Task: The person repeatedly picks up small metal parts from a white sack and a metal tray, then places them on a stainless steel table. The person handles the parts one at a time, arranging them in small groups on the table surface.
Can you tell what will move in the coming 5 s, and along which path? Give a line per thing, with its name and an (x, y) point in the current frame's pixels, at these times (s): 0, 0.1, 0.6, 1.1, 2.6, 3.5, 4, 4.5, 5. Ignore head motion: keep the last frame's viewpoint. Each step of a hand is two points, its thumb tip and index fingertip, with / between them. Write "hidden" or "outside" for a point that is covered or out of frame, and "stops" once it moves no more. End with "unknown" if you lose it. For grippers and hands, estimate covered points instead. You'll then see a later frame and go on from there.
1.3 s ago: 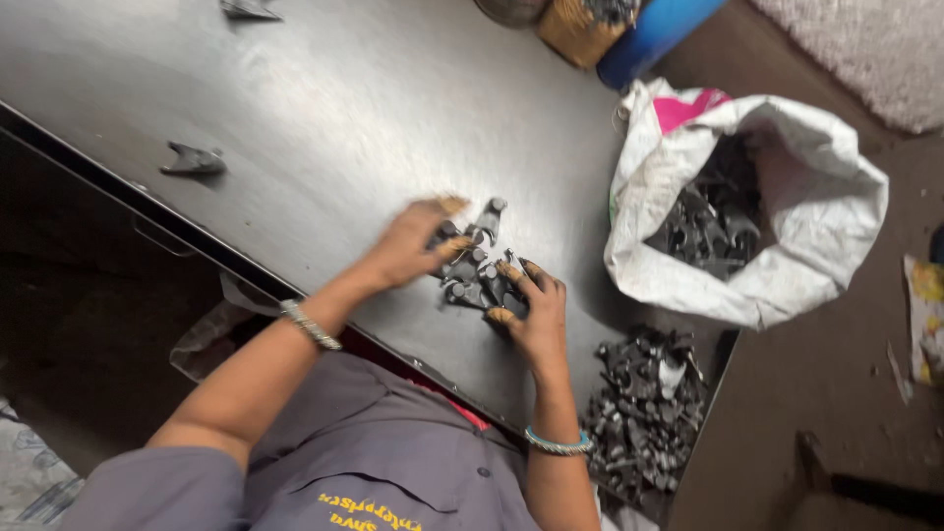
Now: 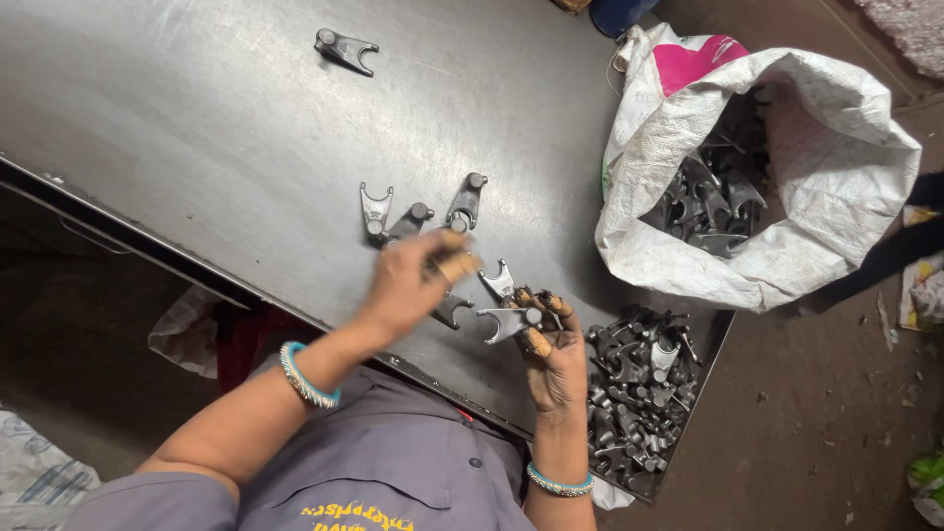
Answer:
grey metal shift fork: (509, 320) (509, 320) (264, 61) (301, 102) (301, 102) (301, 102) (301, 102) (301, 102) (321, 121)
grey metal shift fork: hidden hidden (497, 318) (554, 289) hidden hidden hidden hidden hidden
shiny silver shift fork: (500, 280) (500, 280) (500, 280) (500, 280) (737, 177) hidden hidden hidden hidden
dark metal shift fork: (450, 308) (449, 308) (447, 306) (444, 305) (371, 54) stops
grey metal shift fork: hidden hidden hidden hidden (469, 287) (502, 310) (285, 15) (308, 28) (329, 25)
shiny silver shift fork: (376, 211) (376, 211) (376, 211) (376, 211) (376, 211) (407, 231) (449, 247) stops
dark metal shift fork: (410, 221) (410, 221) (410, 221) (410, 221) (410, 221) (426, 236) (473, 257) stops
grey metal shift fork: hidden (410, 255) (410, 255) (414, 255) (410, 246) (432, 264) (485, 285) stops
dark metal shift fork: hidden (458, 265) (458, 265) (458, 265) (458, 265) (458, 265) (458, 265) (458, 265) (526, 256)
left hand: (469, 267)/(464, 245) (486, 300)/(485, 288) (472, 298)/(477, 307) (450, 316)/(441, 270) (424, 268)/(403, 220) (380, 243)/(402, 212) (478, 316)/(480, 297) (457, 286)/(447, 248) (344, 136)/outside
right hand: (531, 334)/(550, 301) (532, 333)/(547, 303) (520, 333)/(510, 326) (518, 304)/(546, 272) (500, 295)/(520, 269) (524, 329)/(544, 296) (516, 327)/(528, 294) (511, 330)/(513, 318) (499, 269)/(526, 239)

